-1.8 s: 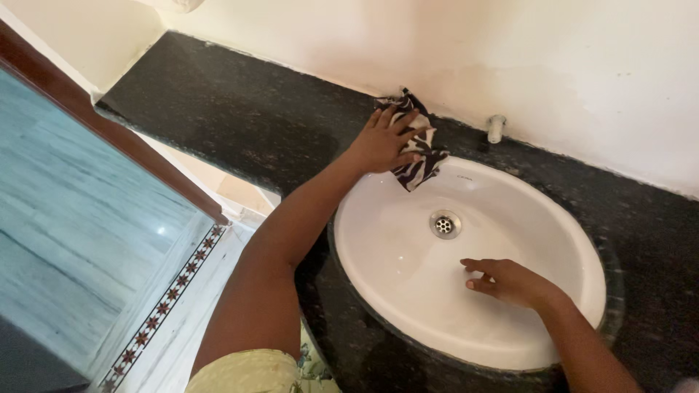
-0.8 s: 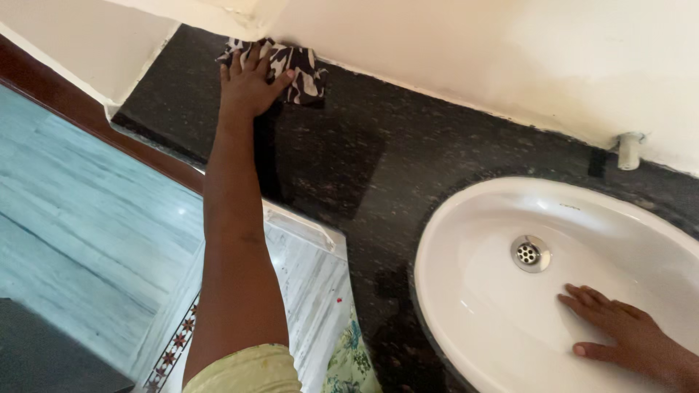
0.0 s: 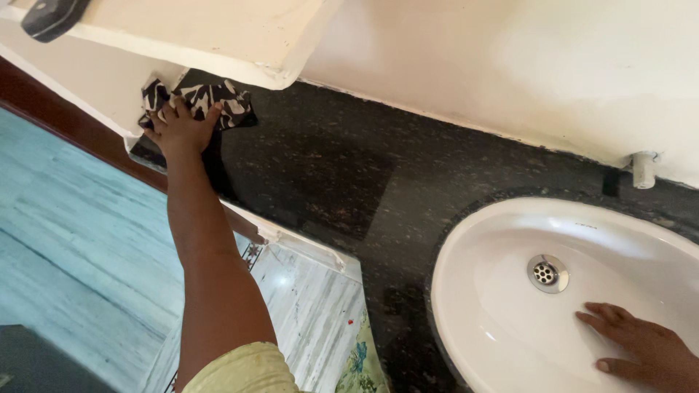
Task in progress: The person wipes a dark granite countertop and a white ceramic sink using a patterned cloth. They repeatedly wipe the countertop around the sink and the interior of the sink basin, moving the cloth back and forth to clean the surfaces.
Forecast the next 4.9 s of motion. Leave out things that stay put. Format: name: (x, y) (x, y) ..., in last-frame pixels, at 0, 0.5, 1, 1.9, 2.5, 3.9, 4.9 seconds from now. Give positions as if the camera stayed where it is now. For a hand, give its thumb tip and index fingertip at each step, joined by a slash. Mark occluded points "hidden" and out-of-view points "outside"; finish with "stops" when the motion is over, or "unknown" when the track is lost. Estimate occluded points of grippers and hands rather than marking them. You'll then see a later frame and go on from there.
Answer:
dark brown and white patterned cloth: (197, 105) (162, 148) (258, 183) (380, 290) (400, 316) (291, 137) (394, 316)
left hand: (220, 105)/(175, 97) (188, 130)/(127, 158) (278, 176)/(217, 185) (386, 300)/(344, 257) (427, 336)/(356, 269) (324, 148)/(288, 109) (435, 360)/(380, 277)
right hand: (601, 368)/(584, 314) (589, 351)/(577, 310) (570, 354)/(555, 305) (561, 334)/(554, 291) (565, 339)/(557, 294) (562, 361)/(540, 304) (575, 334)/(569, 293)

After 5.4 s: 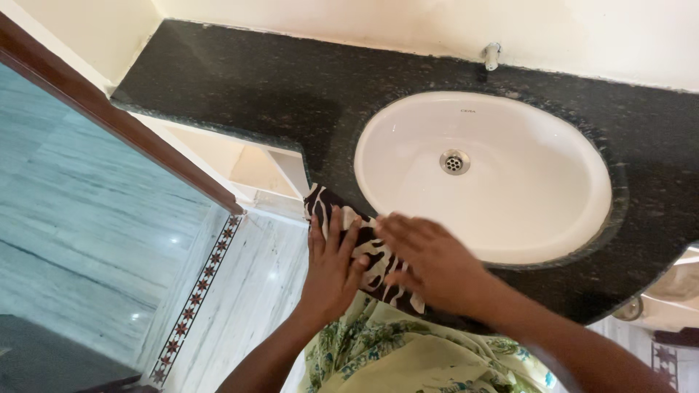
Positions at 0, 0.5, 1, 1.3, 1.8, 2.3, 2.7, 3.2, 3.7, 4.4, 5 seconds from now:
dark brown and white patterned cloth: (364, 249) (351, 189) (351, 161) (363, 205) (415, 284) (380, 243) (415, 270) (548, 299) (491, 300) (395, 255) (526, 310)
left hand: (368, 254)/(356, 216) (342, 161)/(346, 136) (354, 133)/(360, 105) (358, 192)/(371, 171) (397, 317)/(405, 277) (341, 264)/(376, 218) (381, 303)/(400, 240) (521, 347)/(527, 265) (459, 329)/(475, 258) (384, 246)/(388, 201) (486, 353)/(503, 274)
right hand: (388, 279)/(381, 228) (339, 239)/(342, 194) (333, 203)/(333, 167) (359, 268)/(343, 234) (434, 357)/(416, 317) (363, 283)/(366, 231) (418, 308)/(396, 265) (562, 353)/(515, 287) (473, 363)/(482, 284) (377, 337)/(377, 261) (516, 331)/(513, 297)

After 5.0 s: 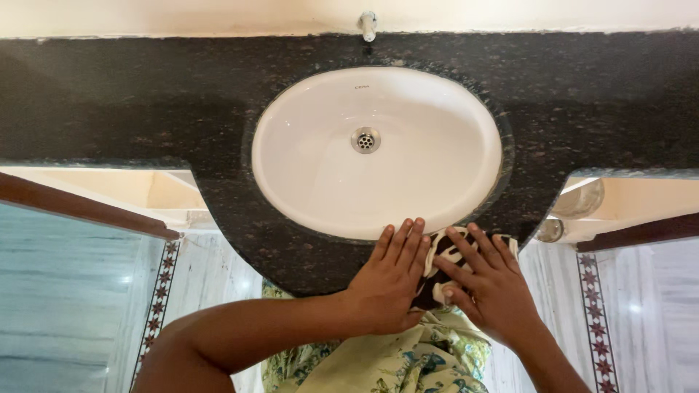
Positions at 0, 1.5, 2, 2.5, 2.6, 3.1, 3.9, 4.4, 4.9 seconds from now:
dark brown and white patterned cloth: (448, 265) (497, 85) (414, 71) (321, 73) (293, 77) (225, 75) (402, 75) (482, 102) (507, 177)
left hand: (424, 314)/(422, 238) (507, 116)/(506, 75) (403, 104)/(406, 64) (305, 92)/(302, 63) (275, 90)/(270, 64) (210, 82)/(188, 65) (410, 104)/(388, 66) (482, 136)/(470, 92) (495, 222)/(491, 172)
right hand: (443, 287)/(435, 256) (508, 99)/(508, 68) (411, 104)/(415, 66) (312, 102)/(313, 67) (282, 104)/(282, 71) (219, 103)/(214, 79) (407, 102)/(401, 70) (477, 134)/(477, 98) (495, 214)/(497, 176)

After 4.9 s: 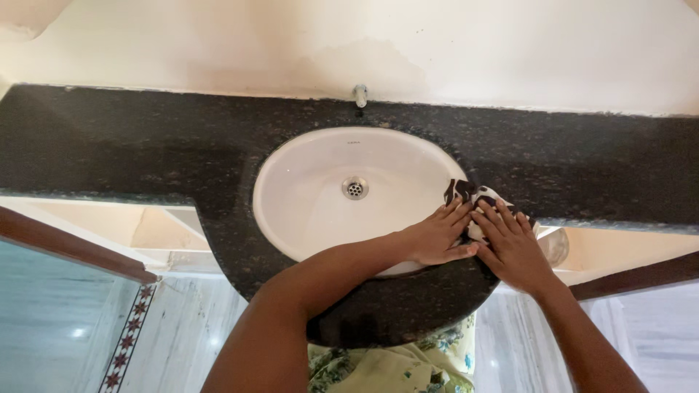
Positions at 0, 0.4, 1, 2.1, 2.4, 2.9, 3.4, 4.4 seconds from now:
dark brown and white patterned cloth: (484, 213) (437, 260) (287, 237) (349, 127) (419, 147) (467, 232) (382, 285) (288, 165)
left hand: (475, 252)/(470, 209) (408, 297)/(417, 260) (274, 244)/(275, 222) (360, 176)/(336, 123) (424, 188)/(408, 138) (467, 251)/(473, 221) (368, 295)/(380, 259) (293, 176)/(285, 144)
right hand: (475, 244)/(475, 212) (416, 310)/(422, 259) (273, 297)/(279, 241) (362, 164)/(348, 135) (424, 181)/(422, 144) (449, 269)/(460, 237) (366, 316)/(367, 269) (276, 195)/(281, 156)

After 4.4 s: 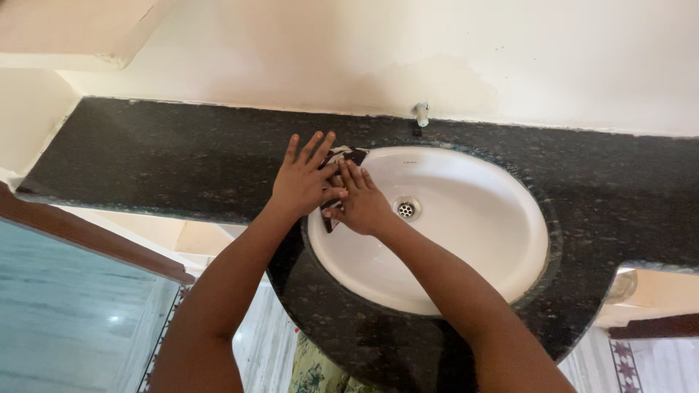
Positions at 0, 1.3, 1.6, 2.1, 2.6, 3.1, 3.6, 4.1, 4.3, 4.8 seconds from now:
dark brown and white patterned cloth: (340, 182) (535, 217) (530, 262) (434, 276) (404, 281) (399, 258) (393, 219) (401, 202) (425, 204) (456, 252)
left hand: (346, 195)/(338, 161) (529, 248)/(530, 224) (513, 289)/(519, 273) (402, 286)/(433, 259) (400, 274)/(395, 256) (415, 280)/(404, 260) (405, 251)/(393, 219) (413, 230)/(399, 193) (437, 231)/(428, 196) (457, 291)/(461, 263)
right hand: (325, 213)/(331, 172) (501, 280)/(525, 243) (524, 288)/(528, 283) (466, 298)/(460, 282) (433, 292)/(420, 268) (412, 286)/(406, 266) (399, 255)/(394, 231) (406, 231)/(403, 202) (427, 233)/(429, 203) (452, 293)/(457, 267)

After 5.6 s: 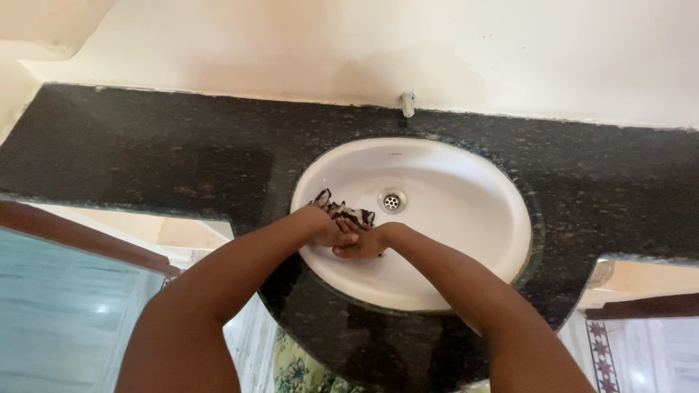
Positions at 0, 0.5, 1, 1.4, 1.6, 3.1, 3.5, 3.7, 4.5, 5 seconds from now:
dark brown and white patterned cloth: (344, 217) (370, 189) (425, 198) (436, 248) (398, 261) (450, 196) (486, 238) (470, 269) (338, 233) (372, 219)
left hand: (357, 242)/(353, 227) (380, 223)/(360, 200) (440, 235)/(432, 204) (435, 287)/(435, 261) (398, 293)/(393, 269) (456, 211)/(470, 183) (506, 253)/(509, 212) (495, 272)/(500, 238) (355, 254)/(338, 212) (395, 231)/(376, 191)
right hand: (338, 260)/(334, 233) (374, 219)/(363, 194) (429, 241)/(436, 203) (435, 286)/(434, 261) (403, 297)/(398, 271) (439, 248)/(454, 215) (466, 294)/(491, 298) (463, 323)/(475, 323) (469, 232)/(471, 227) (476, 220)/(476, 215)

